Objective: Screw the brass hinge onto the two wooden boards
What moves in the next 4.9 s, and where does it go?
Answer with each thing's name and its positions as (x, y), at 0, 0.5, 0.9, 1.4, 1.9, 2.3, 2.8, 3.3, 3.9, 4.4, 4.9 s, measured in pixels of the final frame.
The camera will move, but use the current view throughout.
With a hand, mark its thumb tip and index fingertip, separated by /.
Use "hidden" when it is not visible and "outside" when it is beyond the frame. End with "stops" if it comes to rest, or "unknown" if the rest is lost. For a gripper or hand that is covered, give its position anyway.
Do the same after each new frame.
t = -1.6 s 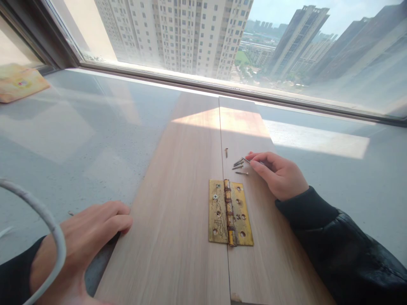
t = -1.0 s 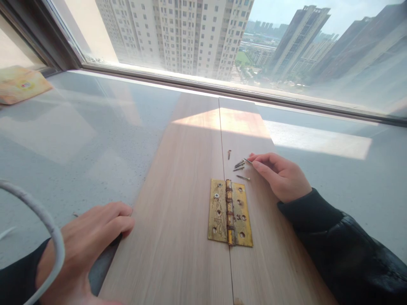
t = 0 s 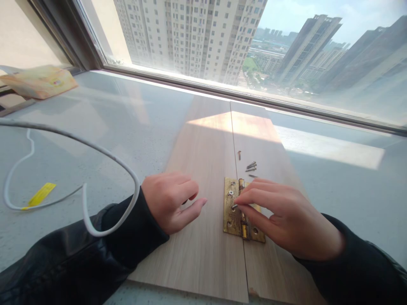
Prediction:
black-handled screwdriver: (184, 202) (185, 202) (185, 202) (185, 202) (185, 200) (186, 192) (187, 191) (187, 192) hidden hidden hidden
left hand: (202, 197)/(188, 203) (201, 197)/(189, 203) (201, 197)/(189, 202) (200, 196)/(188, 203) (198, 195)/(191, 200) (185, 192)/(197, 189) (188, 191)/(197, 190) (189, 191)/(197, 191) (198, 195)/(198, 187) stops
right hand: (243, 203)/(238, 209) (239, 209)/(228, 214) (236, 210)/(232, 217) (245, 204)/(244, 211) (239, 209)/(238, 214) (239, 212)/(232, 208) (244, 207)/(232, 208) (246, 209)/(237, 211) (240, 208)/(246, 216) (237, 206)/(249, 215) (243, 208)/(237, 212)

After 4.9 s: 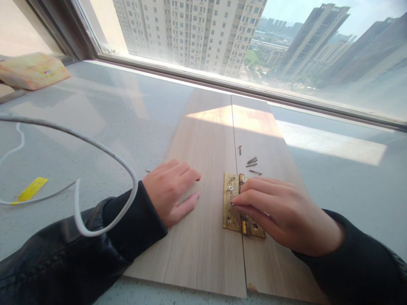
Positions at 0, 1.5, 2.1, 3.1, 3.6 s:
black-handled screwdriver: hidden (261, 191) (265, 189) (260, 197) (268, 201)
left hand: (197, 190)/(196, 184) (227, 203)/(218, 203) (238, 201)/(232, 202) (237, 202)/(234, 204) (237, 206)/(234, 204)
right hand: (242, 204)/(236, 207) (274, 187)/(270, 169) (274, 191)/(271, 170) (266, 199)/(253, 180) (250, 202)/(259, 191)

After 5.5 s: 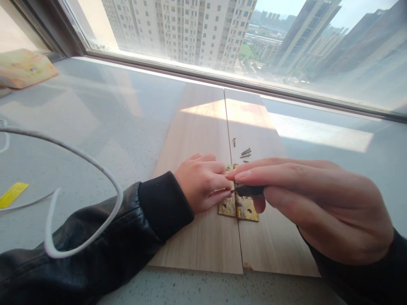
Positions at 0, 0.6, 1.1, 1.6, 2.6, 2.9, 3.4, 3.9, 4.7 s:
small metal screw: hidden hidden hidden hidden (232, 194) (231, 193) (223, 193) stops
black-handled screwdriver: (249, 190) (247, 195) (245, 181) (247, 177) (254, 177) (258, 182) (248, 198) (248, 191) (253, 189)
right hand: (257, 192)/(236, 187) (251, 203)/(240, 188) (254, 179)/(236, 171) (256, 174)/(241, 164) (263, 176)/(256, 163) (253, 188)/(267, 175) (258, 206)/(246, 196) (259, 198)/(244, 185) (257, 194)/(245, 186)

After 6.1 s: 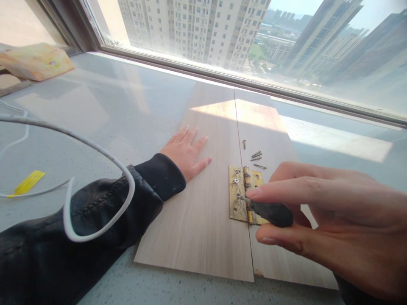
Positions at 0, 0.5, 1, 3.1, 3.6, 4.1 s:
black-handled screwdriver: (268, 211) (277, 208) (271, 210) (273, 213) (272, 204) (275, 206)
right hand: (254, 230)/(247, 202) (256, 210)/(266, 212) (264, 229)/(264, 209) (263, 216)/(309, 237) (262, 206)/(256, 194) (279, 222)/(270, 210)

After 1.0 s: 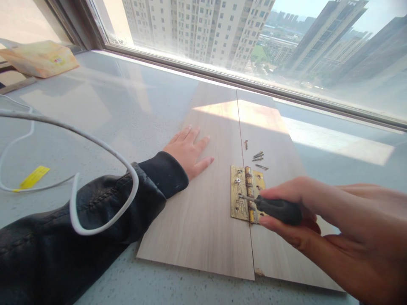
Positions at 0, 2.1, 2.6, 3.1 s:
right hand: (266, 228)/(267, 207) (265, 214)/(311, 236) (265, 204)/(259, 192) (282, 220)/(272, 209)

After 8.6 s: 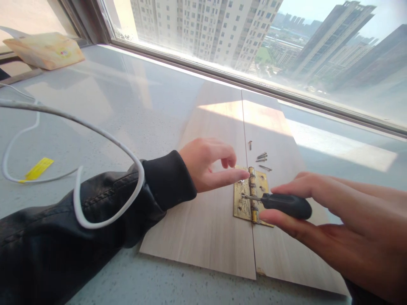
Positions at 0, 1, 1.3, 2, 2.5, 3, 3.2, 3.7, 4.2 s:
black-handled screwdriver: hidden (248, 198) (257, 193) (259, 192) (250, 182) (265, 200) (263, 199) (258, 195) (254, 192)
left hand: (246, 180)/(230, 169) (254, 204)/(237, 200) (294, 206)/(225, 193) (265, 199)/(243, 190) (265, 182)/(232, 182) (300, 209)/(230, 204) (281, 196)/(231, 204) (260, 207)/(239, 197) (274, 189)/(226, 198)

